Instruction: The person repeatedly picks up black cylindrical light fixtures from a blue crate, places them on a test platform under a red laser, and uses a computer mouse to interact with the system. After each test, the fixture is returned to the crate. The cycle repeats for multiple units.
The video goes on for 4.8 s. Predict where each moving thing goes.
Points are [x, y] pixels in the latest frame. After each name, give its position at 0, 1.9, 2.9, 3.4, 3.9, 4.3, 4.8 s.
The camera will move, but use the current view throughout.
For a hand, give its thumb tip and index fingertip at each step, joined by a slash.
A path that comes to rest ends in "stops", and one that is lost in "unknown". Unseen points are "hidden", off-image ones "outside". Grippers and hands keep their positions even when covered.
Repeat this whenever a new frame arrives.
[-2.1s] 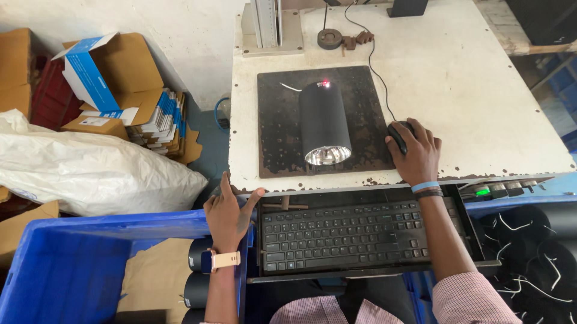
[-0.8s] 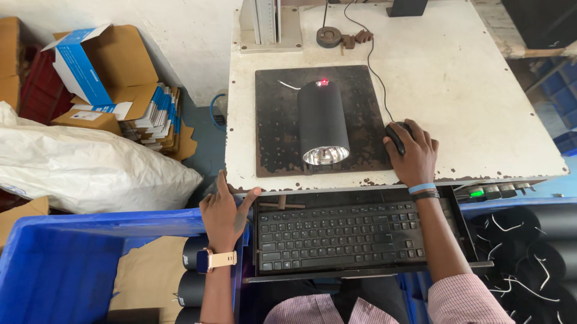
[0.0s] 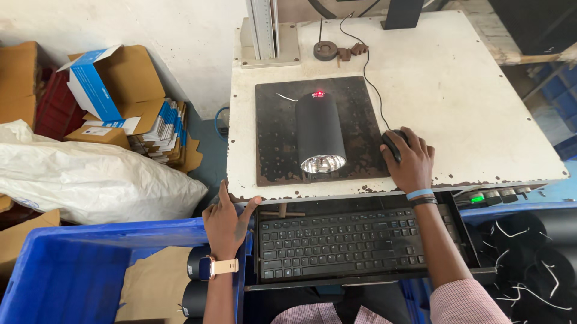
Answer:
black cylindrical light fixture: [320, 131] [130, 288] hidden hidden hidden hidden outside
black cylindrical light fixture: hidden hidden outside outside outside [576, 285] [345, 167]
left hand: [260, 201]/[222, 184] [163, 293]/[145, 274] [287, 187]/[279, 158] unknown

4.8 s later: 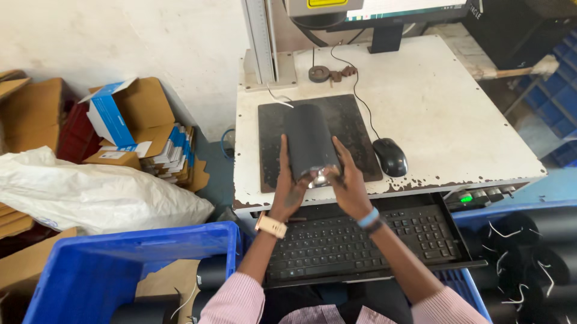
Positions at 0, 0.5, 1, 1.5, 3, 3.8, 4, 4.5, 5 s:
left hand: [317, 173]/[281, 137] [316, 167]/[287, 138] [311, 167]/[289, 140] [309, 165]/[290, 140] [244, 188]/[225, 182] stops
right hand: [323, 176]/[335, 136] [323, 166]/[337, 138] [322, 164]/[338, 135] [321, 164]/[338, 135] [367, 246]/[376, 245] [369, 154]/[374, 139] stops

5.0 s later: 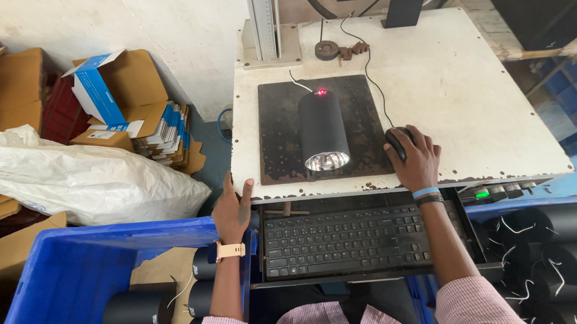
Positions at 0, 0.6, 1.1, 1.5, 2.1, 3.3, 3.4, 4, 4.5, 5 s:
left hand: [250, 180]/[229, 173] [250, 180]/[229, 172] [250, 180]/[228, 172] [250, 181]/[229, 172] [249, 181]/[228, 172] [250, 181]/[228, 173] [250, 182]/[227, 173] [249, 181]/[228, 173] [250, 181]/[229, 173] [263, 166]/[237, 154]

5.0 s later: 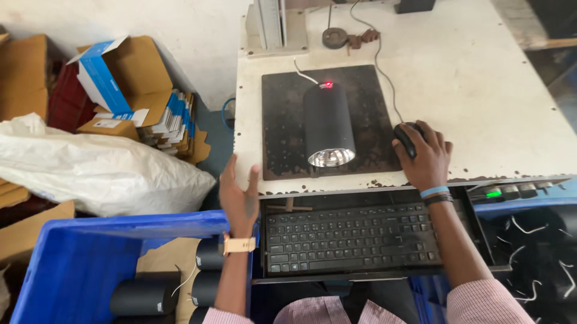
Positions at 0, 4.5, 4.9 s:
black cylindrical light fixture: hidden outside [363, 135]
right hand: [397, 141]/[405, 125] outside [362, 135]/[374, 113]

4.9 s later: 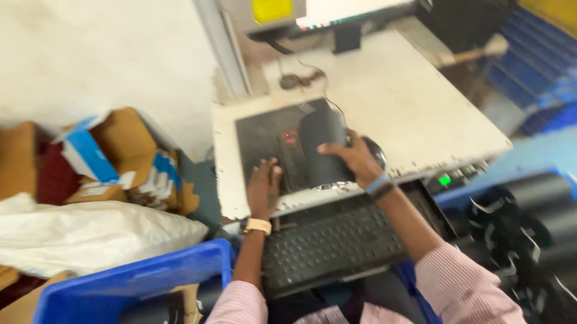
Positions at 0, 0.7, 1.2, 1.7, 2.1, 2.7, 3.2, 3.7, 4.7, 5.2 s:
black cylindrical light fixture: [325, 148] [297, 148] stops
left hand: [277, 170]/[271, 160] [292, 178]/[277, 158] [291, 174]/[278, 158] [290, 175]/[278, 158] [291, 175]/[278, 158] [290, 177]/[276, 159] [295, 176]/[271, 159] [279, 177]/[270, 170] [262, 205]/[219, 194] [264, 210]/[218, 193]
right hand: [324, 149]/[334, 133] [310, 175]/[319, 143] [312, 174]/[321, 142] [313, 174]/[320, 141] [312, 174]/[321, 141] [314, 173]/[320, 143] [341, 188]/[344, 176] [364, 245]/[374, 244] [355, 153]/[357, 139] [355, 152]/[357, 138]

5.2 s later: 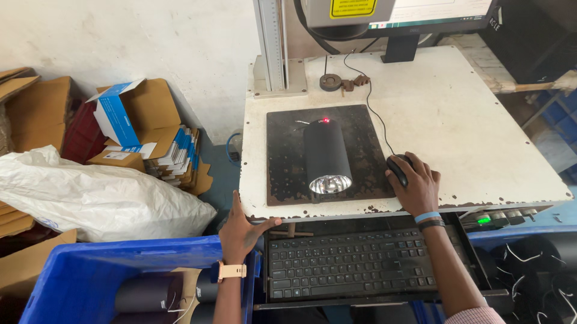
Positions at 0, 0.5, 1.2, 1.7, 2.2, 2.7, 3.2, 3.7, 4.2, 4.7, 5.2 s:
left hand: [282, 221]/[234, 193] [282, 220]/[234, 192] [281, 220]/[234, 192] [281, 220]/[233, 192] [281, 220]/[233, 191] [281, 220]/[233, 191] [279, 230]/[232, 188] [273, 234]/[232, 188] [272, 234]/[232, 185] [275, 225]/[236, 186] [272, 229]/[236, 185]

